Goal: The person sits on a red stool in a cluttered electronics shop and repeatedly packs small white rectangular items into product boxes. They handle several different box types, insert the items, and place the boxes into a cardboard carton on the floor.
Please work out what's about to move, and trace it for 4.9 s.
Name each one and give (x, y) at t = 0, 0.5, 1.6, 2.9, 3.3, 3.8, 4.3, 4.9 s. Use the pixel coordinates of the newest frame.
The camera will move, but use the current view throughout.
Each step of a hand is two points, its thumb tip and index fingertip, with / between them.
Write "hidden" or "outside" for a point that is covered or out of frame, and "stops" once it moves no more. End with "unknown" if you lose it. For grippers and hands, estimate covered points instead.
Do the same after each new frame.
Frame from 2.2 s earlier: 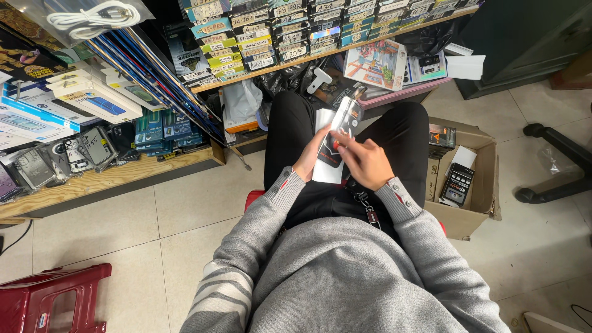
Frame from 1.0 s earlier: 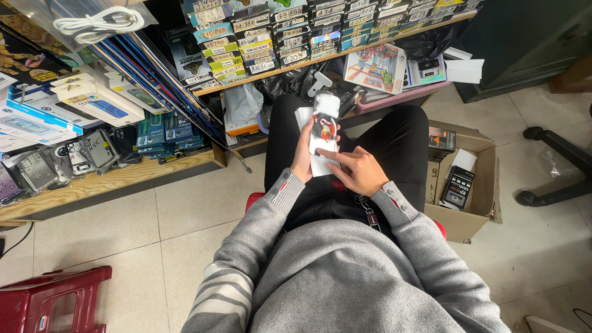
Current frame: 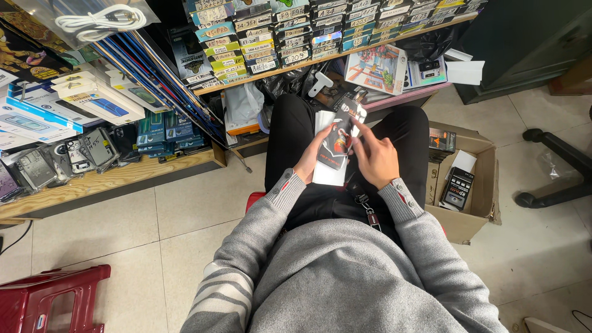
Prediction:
stack of white paper sleeves: (327, 166) (328, 167) (320, 159) (338, 155) (340, 156) (341, 153) (328, 147) (329, 148)
black HD Glass screen protector: (340, 135) (345, 140) (329, 127) (455, 177) (430, 187) stops
left hand: (334, 124)/(347, 131) (342, 131)/(350, 139) (318, 119)/(335, 121) (339, 135)/(353, 144) (347, 135)/(353, 144) (361, 130)/(351, 139) (354, 130)/(343, 139) (355, 129)/(347, 137)
right hand: (355, 140)/(354, 120) (352, 142)/(351, 120) (344, 149)/(335, 136) (462, 182)/(462, 187) (437, 195)/(436, 202) (397, 123)/(397, 120) (353, 139)/(357, 138) (359, 137)/(362, 146)

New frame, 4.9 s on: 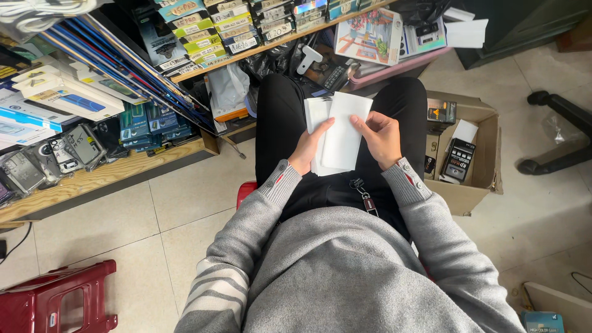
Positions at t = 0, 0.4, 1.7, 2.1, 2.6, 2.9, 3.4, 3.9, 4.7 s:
stack of white paper sleeves: (317, 132) (332, 137) (333, 150) (333, 149) (334, 148) (333, 147) (333, 147) (345, 137) (340, 128)
black HD Glass screen protector: (429, 165) (429, 165) (420, 154) (420, 149) (420, 150) (420, 147) (420, 148) (443, 157) (377, 48)
white paper sleeve: (345, 131) (368, 119) (336, 157) (336, 157) (338, 154) (337, 153) (336, 153) (349, 143) (349, 133)
left hand: (344, 111)/(337, 119) (341, 116)/(325, 94) (334, 139)/(331, 149) (333, 140)/(331, 151) (333, 139)/(333, 148) (333, 138)/(332, 147) (332, 138)/(332, 148) (346, 129)/(344, 137) (351, 117)/(352, 124)
right hand: (351, 117)/(355, 126) (371, 103)/(374, 107) (420, 154)/(416, 166) (418, 154)/(411, 157) (412, 166)/(417, 154) (409, 165)/(420, 152) (414, 152)/(421, 159) (442, 160)/(449, 170) (393, 76)/(393, 71)

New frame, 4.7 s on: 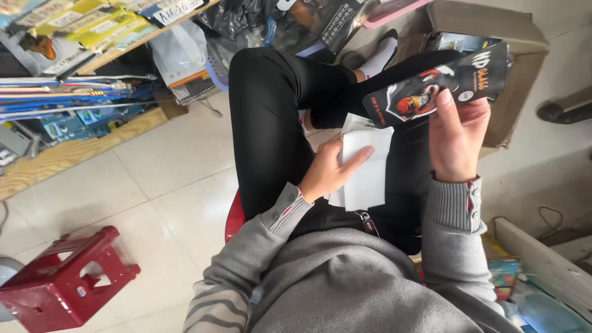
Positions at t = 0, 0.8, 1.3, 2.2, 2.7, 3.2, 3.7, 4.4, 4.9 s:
stack of white paper sleeves: (354, 159) (346, 153) (346, 153) (345, 151) (344, 154) (358, 150) (356, 150) (359, 151) (351, 150)
black HD Glass screen protector: (435, 88) (422, 99) (391, 115) hidden hidden hidden hidden hidden hidden
white paper sleeve: (365, 169) (360, 168) (359, 169) (353, 165) (370, 142) (547, 112) (513, 124) (503, 120) (488, 113)
left hand: (370, 152)/(369, 146) (368, 150)/(357, 157) (372, 149)/(365, 150) (367, 137)/(360, 138) (365, 141)/(364, 136) (355, 132)/(361, 140) (353, 132)/(359, 141) (360, 138)/(365, 130) (363, 137)/(351, 107)
right hand: (442, 93)/(444, 82) (428, 104)/(432, 96) (409, 108)/(430, 71) (370, 142)/(364, 123) (377, 134)/(382, 115) (549, 123)/(547, 129) (504, 136)/(499, 141) (471, 80)/(466, 83) (377, 118)/(379, 113)

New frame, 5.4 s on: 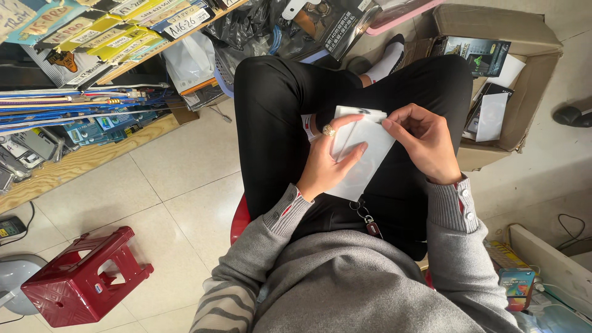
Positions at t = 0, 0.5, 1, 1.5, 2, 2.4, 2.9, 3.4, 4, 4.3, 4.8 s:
stack of white paper sleeves: (355, 154) (361, 154) (366, 158) (365, 157) (365, 157) (366, 157) (366, 156) (368, 159) (371, 160) (372, 158) (369, 151)
black HD Glass screen protector: hidden hidden hidden hidden hidden hidden hidden hidden (406, 118) (410, 109) (485, 94)
left hand: (368, 144)/(362, 115) (369, 145)/(364, 116) (371, 156)/(365, 143) (373, 155)/(368, 142) (374, 154)/(368, 139) (375, 153)/(367, 138) (371, 151)/(366, 138) (374, 154)/(372, 141) (374, 165)/(362, 168) (375, 162)/(362, 167) (370, 149)/(355, 160)
right hand: (385, 122)/(386, 122) (387, 124)/(387, 126) (400, 112)/(398, 117) (398, 118)/(398, 121) (400, 118)/(399, 120) (403, 117)/(402, 120) (403, 114)/(400, 119) (399, 119)/(395, 125) (423, 102)/(416, 113) (417, 103)/(415, 100) (538, 86)/(528, 73)

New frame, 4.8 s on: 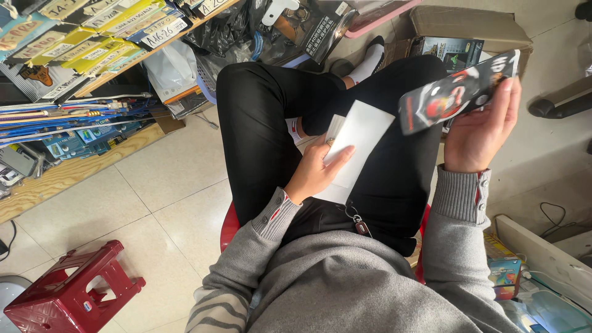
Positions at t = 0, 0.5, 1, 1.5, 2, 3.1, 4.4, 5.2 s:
stack of white paper sleeves: (352, 152) (351, 173) (343, 165) (329, 153) (345, 167) (344, 168) (351, 177) (340, 160)
black HD Glass screen protector: (458, 92) (385, 117) (360, 95) (324, 82) (369, 102) (365, 102) (385, 124) (354, 93)
left hand: (352, 150)/(339, 161) (366, 155)/(362, 164) (350, 138)/(351, 147) (324, 122)/(332, 138) (347, 147)/(356, 138) (345, 147)/(354, 136) (364, 156)/(360, 168) (342, 138)/(346, 147)
right hand: (504, 82)/(495, 71) (423, 90)/(419, 72) (379, 120)/(375, 81) (342, 151)/(327, 127) (387, 119)/(389, 81) (361, 140)/(358, 107) (389, 119)/(397, 79) (344, 160)/(337, 132)

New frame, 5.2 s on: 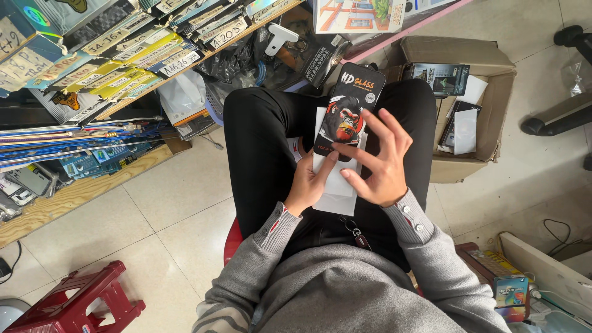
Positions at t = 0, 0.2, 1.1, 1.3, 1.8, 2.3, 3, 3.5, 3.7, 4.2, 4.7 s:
stack of white paper sleeves: (338, 174) (340, 176) (336, 172) (342, 177) (347, 184) (342, 179) (332, 173) (342, 179) (336, 172) (339, 177) (331, 169)
black HD Glass screen protector: (348, 113) (354, 117) (342, 110) (357, 117) (374, 132) (373, 135) (351, 116) (368, 128) (352, 115) (357, 121) (342, 110)
left hand: (339, 153)/(343, 162) (344, 153)/(345, 168) (337, 146)/(338, 168) (346, 155)/(342, 175) (355, 165)/(351, 178) (353, 164)/(347, 176) (337, 153)/(341, 160) (348, 160)/(348, 172) (338, 149)/(341, 170) (342, 151)/(339, 174) (333, 146)/(335, 169)
right hand: (341, 173)/(334, 147) (359, 155)/(355, 126) (368, 161)/(348, 139) (387, 154)/(369, 125) (386, 137)/(397, 93) (376, 140)/(382, 100) (332, 167)/(330, 135) (383, 131)/(392, 93) (356, 147)/(359, 110) (374, 145)/(382, 100) (346, 159)/(343, 123)

